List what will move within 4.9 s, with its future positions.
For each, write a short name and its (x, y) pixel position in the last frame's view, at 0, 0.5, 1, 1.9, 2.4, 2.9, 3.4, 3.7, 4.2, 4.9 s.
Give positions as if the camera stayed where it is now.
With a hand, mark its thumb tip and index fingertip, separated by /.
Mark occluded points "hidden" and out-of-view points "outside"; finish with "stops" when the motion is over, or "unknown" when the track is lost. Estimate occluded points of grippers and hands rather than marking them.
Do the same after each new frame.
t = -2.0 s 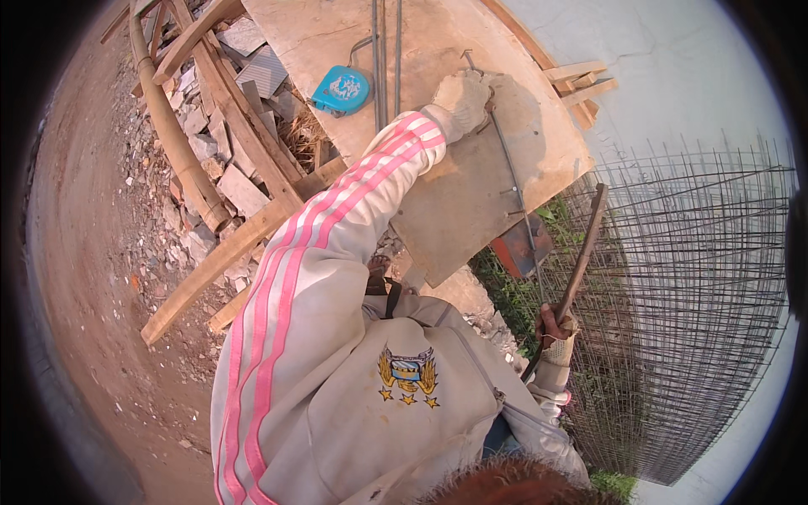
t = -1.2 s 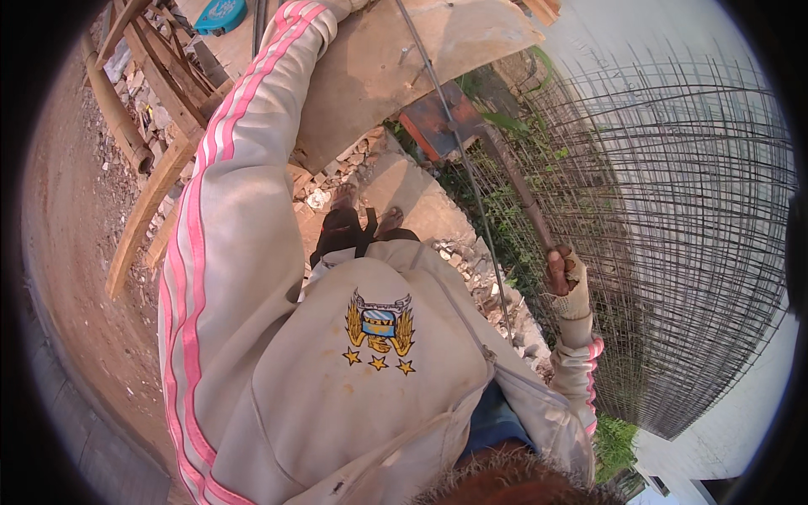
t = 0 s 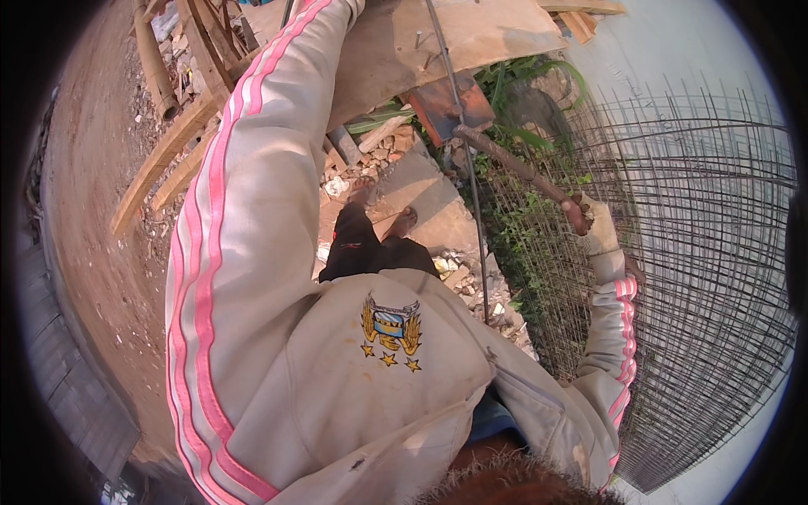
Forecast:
thin steel rebar rod: (465, 133) (465, 130) (486, 123) (501, 108) (508, 113) (505, 120) (490, 109) (566, 79) hidden (473, 65)
rusty rebar bending bar: (550, 192) (552, 183) (531, 222) (470, 238) (432, 229) (422, 239) (453, 241) (484, 231) (611, 214) (532, 260)
left hand: outside (472, 297)/(476, 299) (384, 305)/(385, 315) (290, 197)/(295, 186) (279, 129)/(289, 117) (274, 162)/(283, 148) (283, 163)/(286, 153) (289, 210)/(292, 203) (124, 203)/(142, 192) (260, 149)/(257, 143)
right hand: (564, 203)/(572, 213) (563, 191)/(572, 196) (526, 238)/(548, 245) (463, 246)/(478, 259) (424, 231)/(436, 245) (408, 246)/(420, 263) (422, 247)/(423, 262) (455, 237)/(462, 232) (566, 230)/(587, 220) (514, 268)/(524, 266)

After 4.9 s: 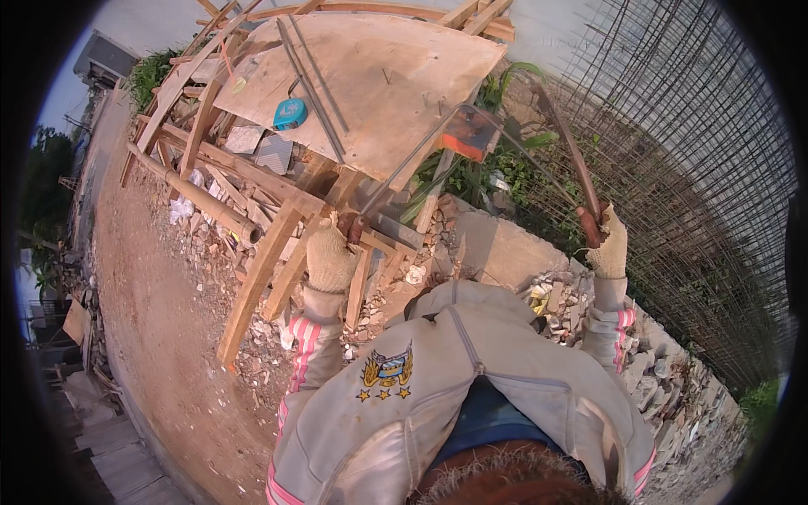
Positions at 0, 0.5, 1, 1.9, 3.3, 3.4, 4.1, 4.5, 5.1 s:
thin steel rebar rod: (462, 106) (463, 119) (460, 119) (439, 106) (437, 110) (437, 110) (438, 105) stops
rusty rebar bending bar: (590, 196) (588, 198) (594, 202) (563, 162) (567, 134) (567, 131) (570, 141) stops
left hand: (357, 222)/(352, 221) (362, 220)/(358, 221) (358, 215)/(356, 213) (403, 138)/(395, 127) (412, 127)/(401, 110) (413, 128)/(401, 111) (413, 120)/(404, 110) (420, 115)/(409, 103) (418, 118)/(407, 99)
right hand: (582, 208)/(588, 206) (579, 210)/(589, 209) (582, 215)/(592, 219) (559, 174)/(569, 175) (581, 132)/(589, 134) (580, 130)/(588, 130) (580, 143)/(589, 143) stops

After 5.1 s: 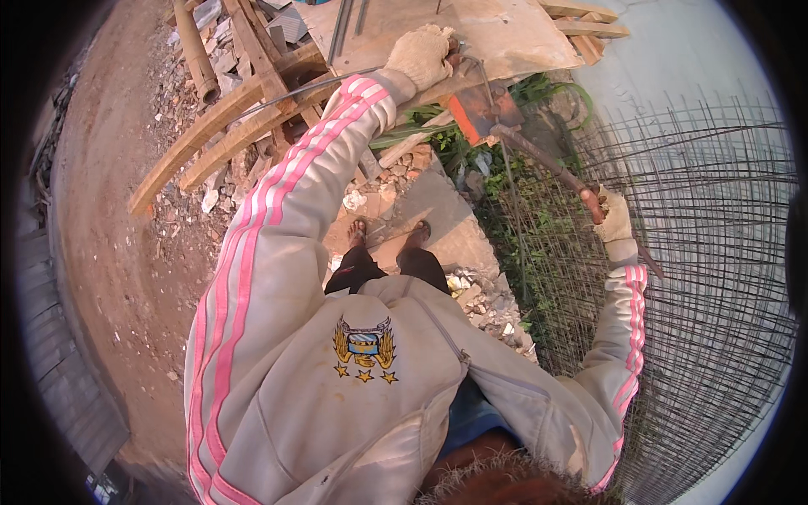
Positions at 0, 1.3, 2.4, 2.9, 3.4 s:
thin steel rebar rod: (478, 61) (486, 62) (465, 56) (461, 56) (475, 59)
rusty rebar bending bar: (576, 184) (545, 224) (479, 250) (465, 243) (457, 243)
left hand: (443, 63)/(446, 39) (461, 60)/(460, 52) (358, 183)/(365, 164) (362, 158)/(360, 148) (349, 162)/(351, 149)
right hand: (584, 191)/(593, 198) (547, 237)/(550, 260) (472, 252)/(480, 275) (460, 241)/(468, 266) (449, 238)/(450, 263)

